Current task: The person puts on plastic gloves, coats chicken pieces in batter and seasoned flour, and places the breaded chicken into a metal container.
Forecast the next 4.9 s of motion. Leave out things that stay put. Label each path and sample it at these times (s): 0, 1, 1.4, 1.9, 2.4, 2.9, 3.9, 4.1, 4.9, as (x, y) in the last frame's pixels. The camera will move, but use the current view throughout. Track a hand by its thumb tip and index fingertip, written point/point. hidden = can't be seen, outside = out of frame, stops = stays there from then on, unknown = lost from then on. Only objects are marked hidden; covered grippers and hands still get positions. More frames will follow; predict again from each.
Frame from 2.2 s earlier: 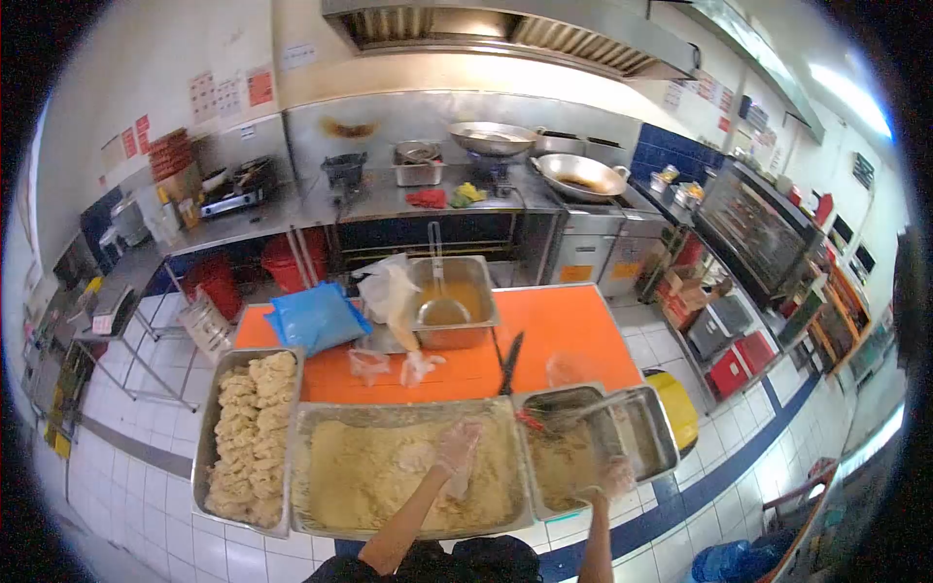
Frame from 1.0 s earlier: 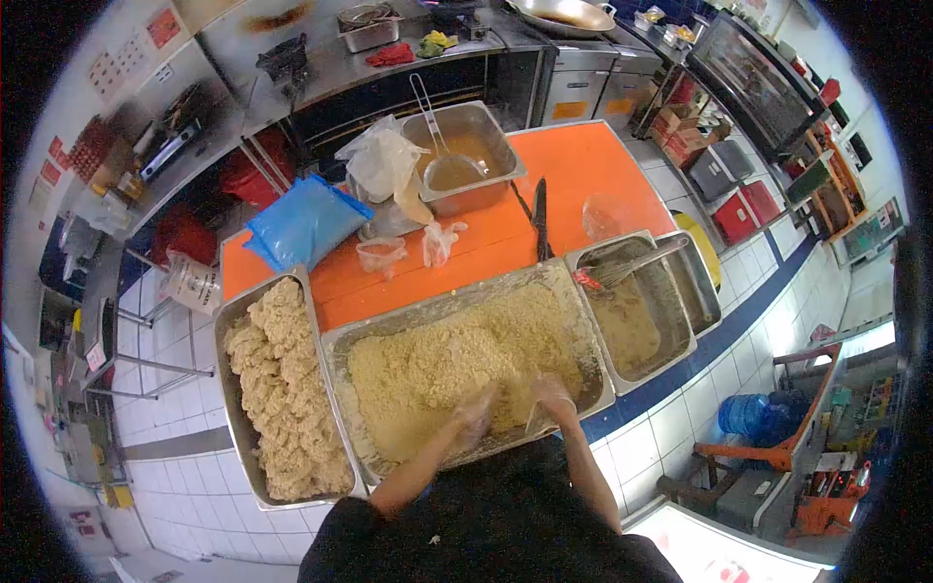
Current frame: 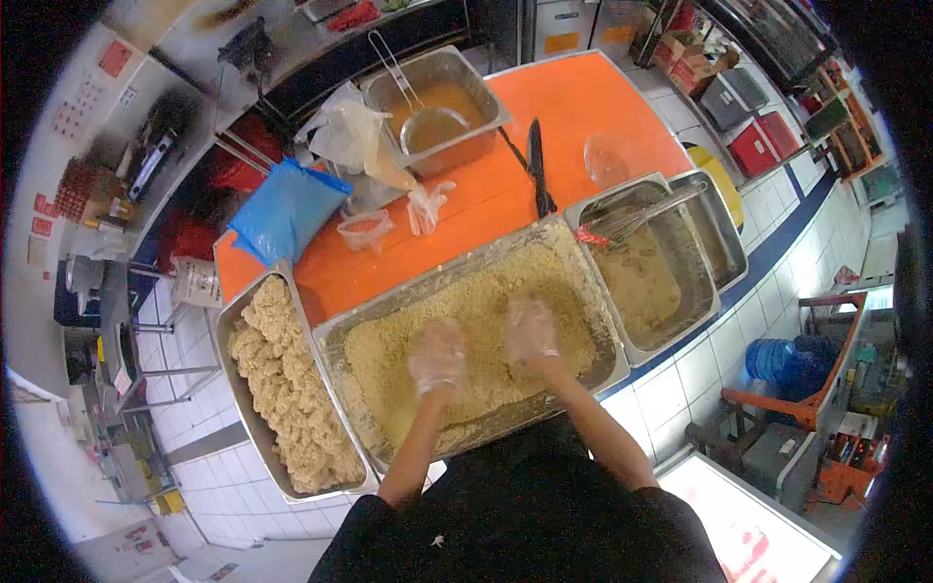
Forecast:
chicken piece: hidden (486, 333) (480, 352) (471, 384) (471, 384) hidden hidden hidden hidden
left hand: (446, 333)/(433, 330) (477, 335)/(463, 326) (471, 353)/(458, 338) (434, 338)/(421, 343) (465, 357)/(467, 358) (477, 340)/(465, 333) (458, 335)/(445, 330) (462, 329)/(448, 324) (475, 314)/(464, 301)
right hand: (511, 316)/(516, 307) (492, 334)/(499, 318) (513, 338)/(517, 333) (490, 329)/(512, 298) (501, 352)/(502, 351) (483, 326)/(485, 312) (484, 319)/(489, 298) (482, 323)/(489, 304) (510, 352)/(493, 344)

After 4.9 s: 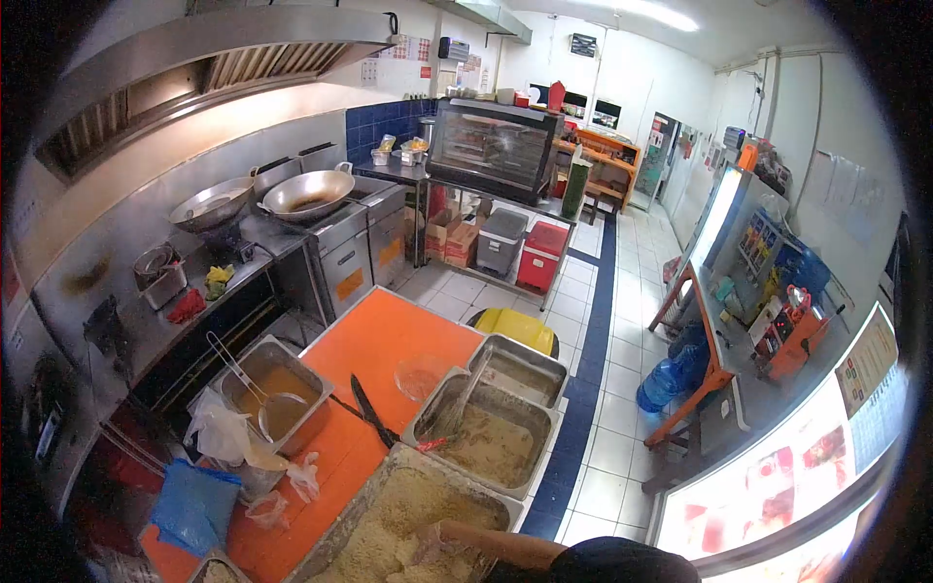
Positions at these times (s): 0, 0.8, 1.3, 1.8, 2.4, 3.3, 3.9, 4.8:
chicken piece: hidden (394, 561) hidden hidden hidden (378, 566) outside hidden
left hand: (387, 539)/(373, 535) outside/(416, 582) (396, 555)/(385, 554) (389, 550)/(369, 550) (393, 541)/(372, 535) (395, 569)/(381, 561) outside (345, 573)/(356, 566)
right hand: (427, 548)/(412, 550) (428, 568)/(439, 564) (394, 546)/(395, 538) (387, 534)/(385, 524) (412, 542)/(410, 533) (440, 571)/(412, 553) (390, 566)/(376, 558) outside

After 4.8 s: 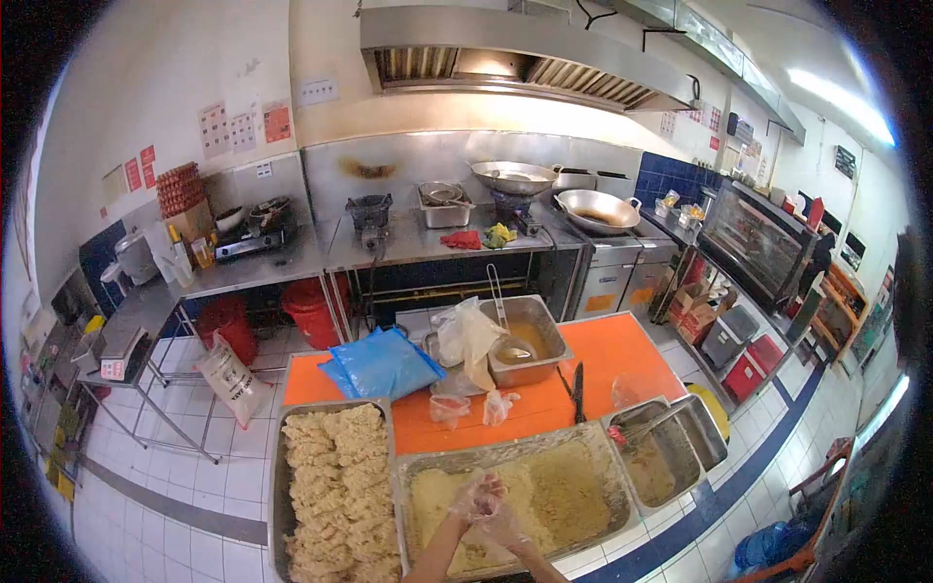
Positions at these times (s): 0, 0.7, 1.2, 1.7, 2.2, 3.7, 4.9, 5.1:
metal tray of breaded chicken: (337, 496) (337, 496) (337, 496) (343, 500) (301, 485) (252, 400) (267, 390) (266, 390)
left hand: (485, 477)/(495, 479) (453, 502)/(471, 492) outside outside (205, 484)/(213, 493) (282, 334)/(284, 341) (233, 383)/(244, 382) (250, 414)/(267, 402)
right hand: (467, 514)/(471, 506) (545, 503)/(536, 491) (464, 523)/(461, 524) (377, 546)/(378, 548) (307, 512)/(314, 516) (248, 473)/(261, 487) (241, 462)/(243, 467) (206, 494)/(204, 485)

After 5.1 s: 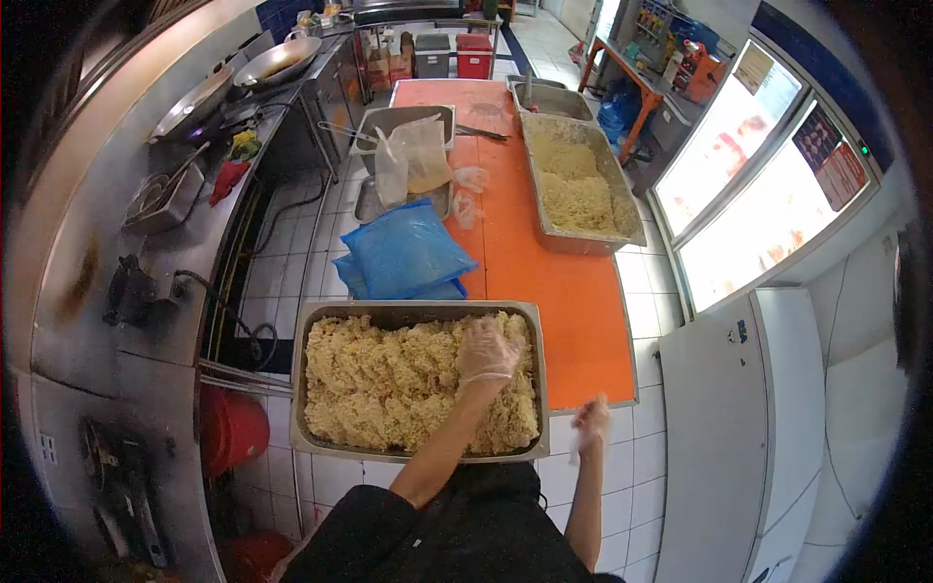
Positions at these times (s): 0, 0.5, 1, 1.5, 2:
right hand: (601, 394)/(587, 409) (620, 468)/(613, 474) (637, 444)/(632, 451) (621, 439)/(623, 439) (623, 430)/(623, 436)

